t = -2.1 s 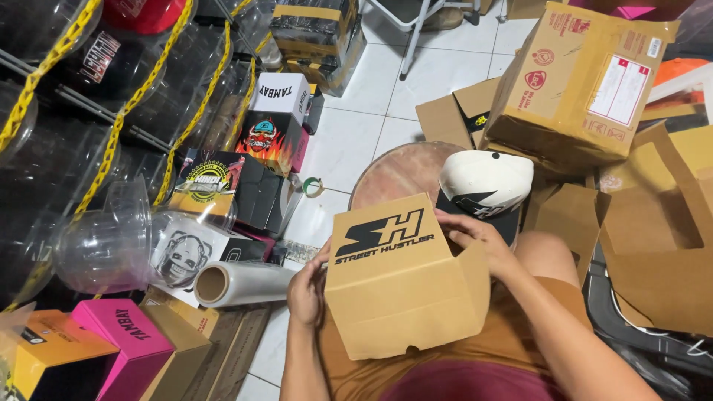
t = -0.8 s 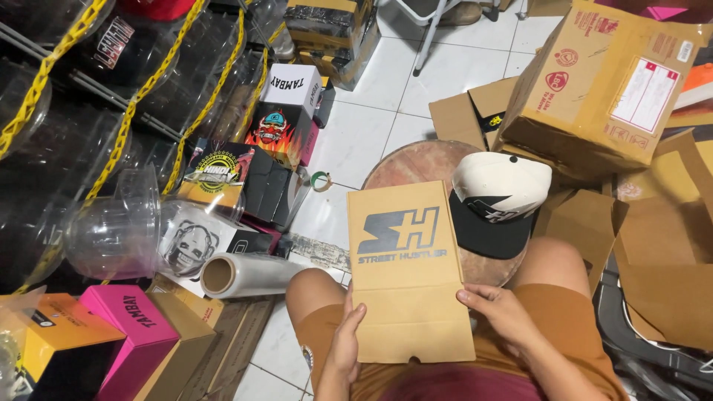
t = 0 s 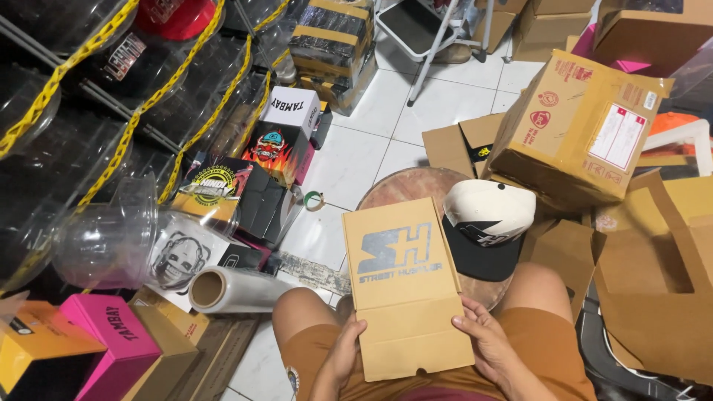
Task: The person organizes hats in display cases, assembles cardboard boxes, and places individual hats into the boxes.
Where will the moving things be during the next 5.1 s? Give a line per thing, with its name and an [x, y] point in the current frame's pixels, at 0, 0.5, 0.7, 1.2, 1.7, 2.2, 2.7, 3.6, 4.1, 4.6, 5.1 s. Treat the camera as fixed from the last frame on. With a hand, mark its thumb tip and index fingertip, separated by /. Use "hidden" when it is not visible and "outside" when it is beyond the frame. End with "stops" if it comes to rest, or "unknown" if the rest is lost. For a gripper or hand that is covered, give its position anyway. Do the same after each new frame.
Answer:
brown Street Hustler box: [405, 287] [404, 288] [400, 283] [397, 282] [401, 285] [405, 303] [393, 285] [397, 280] [402, 290] [393, 294] [413, 254]
left hand: [362, 325]/[375, 305] [359, 321]/[354, 299] [368, 328]/[355, 290] [372, 334]/[351, 282] [368, 331]/[350, 282] [325, 308]/[331, 264] [355, 309]/[337, 248] [374, 334]/[341, 253] [340, 306]/[353, 281] [354, 342]/[319, 268] [387, 344]/[372, 298]
right hand: [458, 322]/[455, 300] [453, 334]/[453, 301] [449, 327]/[451, 297] [448, 326]/[449, 295] [442, 350]/[452, 291] [501, 280]/[460, 253] [449, 312]/[440, 246] [449, 300]/[447, 242] [452, 273]/[445, 254] [442, 293]/[440, 238] [508, 258]/[488, 236]

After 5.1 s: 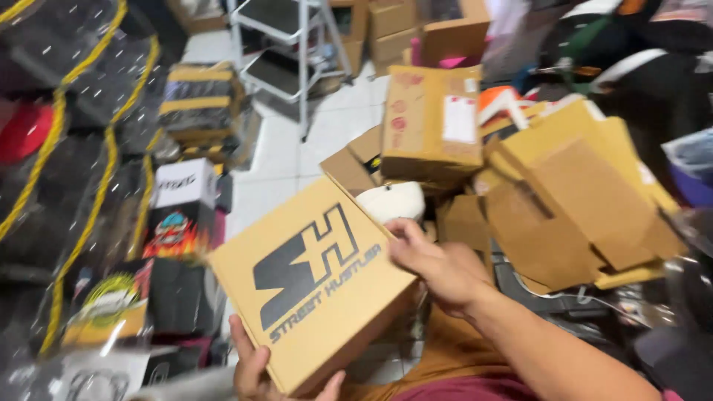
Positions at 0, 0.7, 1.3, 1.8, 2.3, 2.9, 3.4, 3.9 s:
brown Street Hustler box: [315, 281] [404, 257] [361, 264] [255, 383] outside outside outside hidden
left hand: [337, 371]/[294, 340] [367, 313]/[349, 263] [360, 359]/[336, 303] outside outside outside outside/[229, 399] [368, 300]/[346, 284]
right hand: [395, 246]/[380, 232] [484, 279]/[453, 223] [449, 256]/[416, 224] [338, 351]/[308, 316] outside [343, 333]/[337, 323] [362, 291]/[352, 278] [443, 217]/[443, 208]

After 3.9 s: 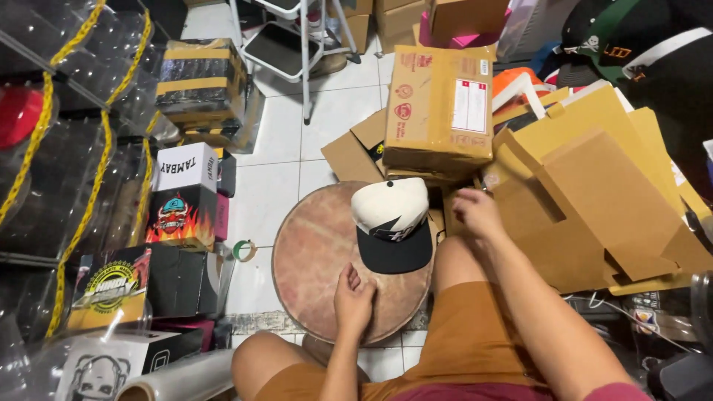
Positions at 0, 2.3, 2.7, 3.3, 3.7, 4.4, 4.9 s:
white and black cap: [391, 223] outside outside outside outside hidden hidden
taped LBC parcel with shipping label: [440, 108] [440, 108] [440, 108] [464, 93] [463, 63] [381, 186] [358, 222]
right hand: [458, 204]/[458, 194] outside [632, 64]/[640, 58] [469, 151]/[494, 131] [491, 110]/[517, 80] [435, 195]/[459, 171] [406, 247]/[427, 209]

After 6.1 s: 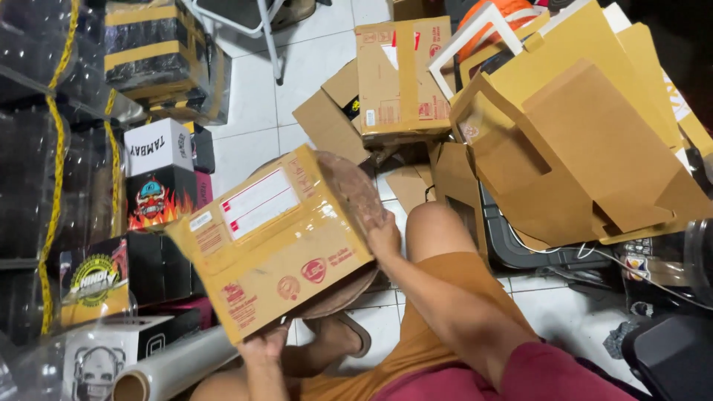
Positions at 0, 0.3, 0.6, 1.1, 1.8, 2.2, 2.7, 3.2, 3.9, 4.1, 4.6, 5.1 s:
taped LBC parcel with shipping label: [271, 239] [260, 245] [275, 233] [280, 216] [274, 207] [272, 192] [267, 183] [271, 183] [248, 169] [240, 172] [236, 240] [313, 253]
round wooden stool: [340, 217] [326, 221] [274, 150] [274, 150] [274, 150] [274, 150] [274, 150] [274, 150] [274, 150] [274, 150] [274, 150] [339, 252]
small dark scissors: [429, 192] [429, 192] [429, 192] [426, 174] [432, 191] [437, 182] [436, 171] [449, 148] [415, 186] [408, 182] [430, 155] [456, 203]
left hand: [223, 320]/[247, 296] [226, 312]/[246, 294] [204, 315]/[219, 304] [251, 218]/[207, 204] [252, 228]/[208, 213] [257, 217]/[206, 203] [258, 218]/[205, 203] [232, 233]/[211, 213] [249, 223]/[200, 205] [246, 215]/[196, 199] [211, 256]/[160, 248] [356, 275]/[347, 275]
right hand: [364, 216]/[380, 211] [351, 214]/[362, 205] [374, 194]/[387, 179] [426, 193]/[421, 189] [433, 200]/[431, 187] [427, 203]/[423, 185] [421, 189]/[429, 184] [438, 162]/[444, 162] [420, 183]/[424, 189] [413, 185]/[410, 182] [445, 177]/[430, 146] [451, 232]/[440, 200]

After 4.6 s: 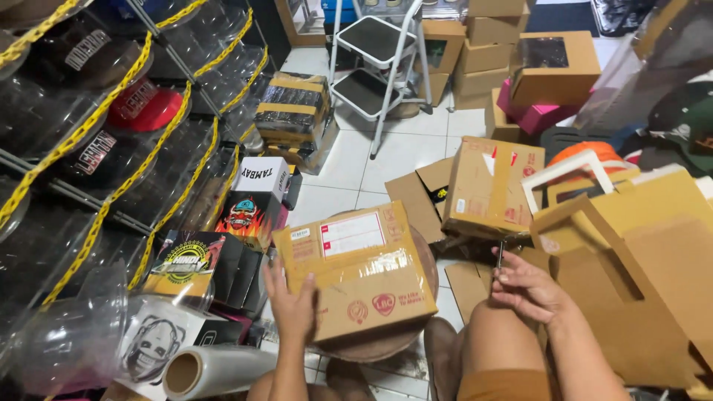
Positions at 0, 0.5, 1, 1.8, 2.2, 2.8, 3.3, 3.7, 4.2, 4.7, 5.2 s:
taped LBC parcel with shipping label: [354, 271] [420, 294] [420, 294] [420, 294] [420, 294] [420, 294] [420, 294] [420, 294] [420, 294] [384, 310] [368, 322]
round wooden stool: [373, 329] [393, 322] [392, 319] [409, 361] stops
small dark scissors: [499, 258] [513, 300] [531, 284] [559, 250] [616, 214] [621, 227] outside outside outside [498, 276] [444, 227]
flattened brown window box: [629, 290] [629, 290] [629, 290] [551, 244] [518, 238] [524, 251] [633, 212] [686, 160] [499, 217] stops
left hand: [310, 279]/[278, 260] [400, 342]/[392, 340] [397, 334]/[396, 331] [440, 400]/[436, 381] [427, 395]/[425, 378] outside/[412, 390] outside/[432, 395] outside/[442, 392] outside/[462, 381] [441, 283]/[415, 241] [440, 279]/[411, 240]
right hand: [507, 280]/[498, 252] [504, 327]/[499, 297] [506, 308]/[516, 306] [555, 261]/[570, 255] [584, 245]/[620, 236] [585, 243]/[614, 240] outside outside [712, 209]/[685, 221] [496, 291]/[487, 276] [453, 231]/[453, 232]

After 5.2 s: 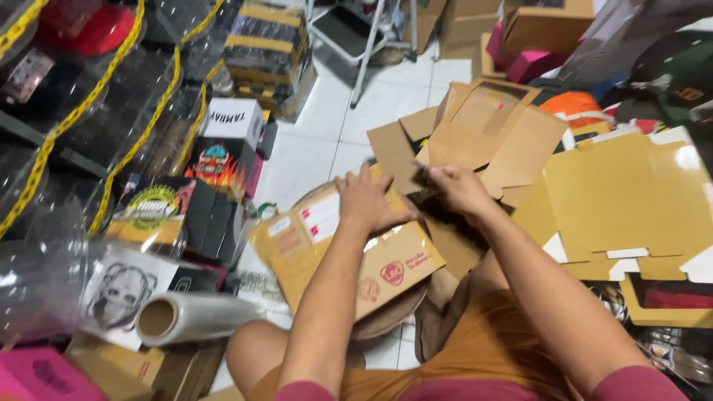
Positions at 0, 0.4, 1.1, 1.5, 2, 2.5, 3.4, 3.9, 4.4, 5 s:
taped LBC parcel with shipping label: [345, 251] [336, 273] [342, 276] [340, 276] [339, 276] [334, 276] [331, 273] [327, 265] [327, 286] [336, 290]
small dark scissors: [424, 168] [389, 183] [376, 194] [373, 197] [385, 205] [401, 218] [443, 270] [418, 262] [415, 246] [399, 232]
left hand: [416, 217]/[391, 181] [395, 224]/[366, 203] [377, 221]/[357, 192] [360, 214]/[357, 192] [358, 211]/[363, 194] [358, 208]/[364, 193] [358, 206]/[364, 196] [392, 230]/[375, 213] [388, 227]/[368, 213] [363, 211]/[361, 218]
right hand: [432, 174]/[432, 177] [399, 188]/[392, 185] [384, 196]/[377, 196] [383, 199]/[376, 200] [394, 208]/[385, 209] [408, 222]/[398, 222] [457, 272]/[447, 275] [428, 262]/[417, 261] [421, 250]/[417, 250] [400, 234]/[397, 228]

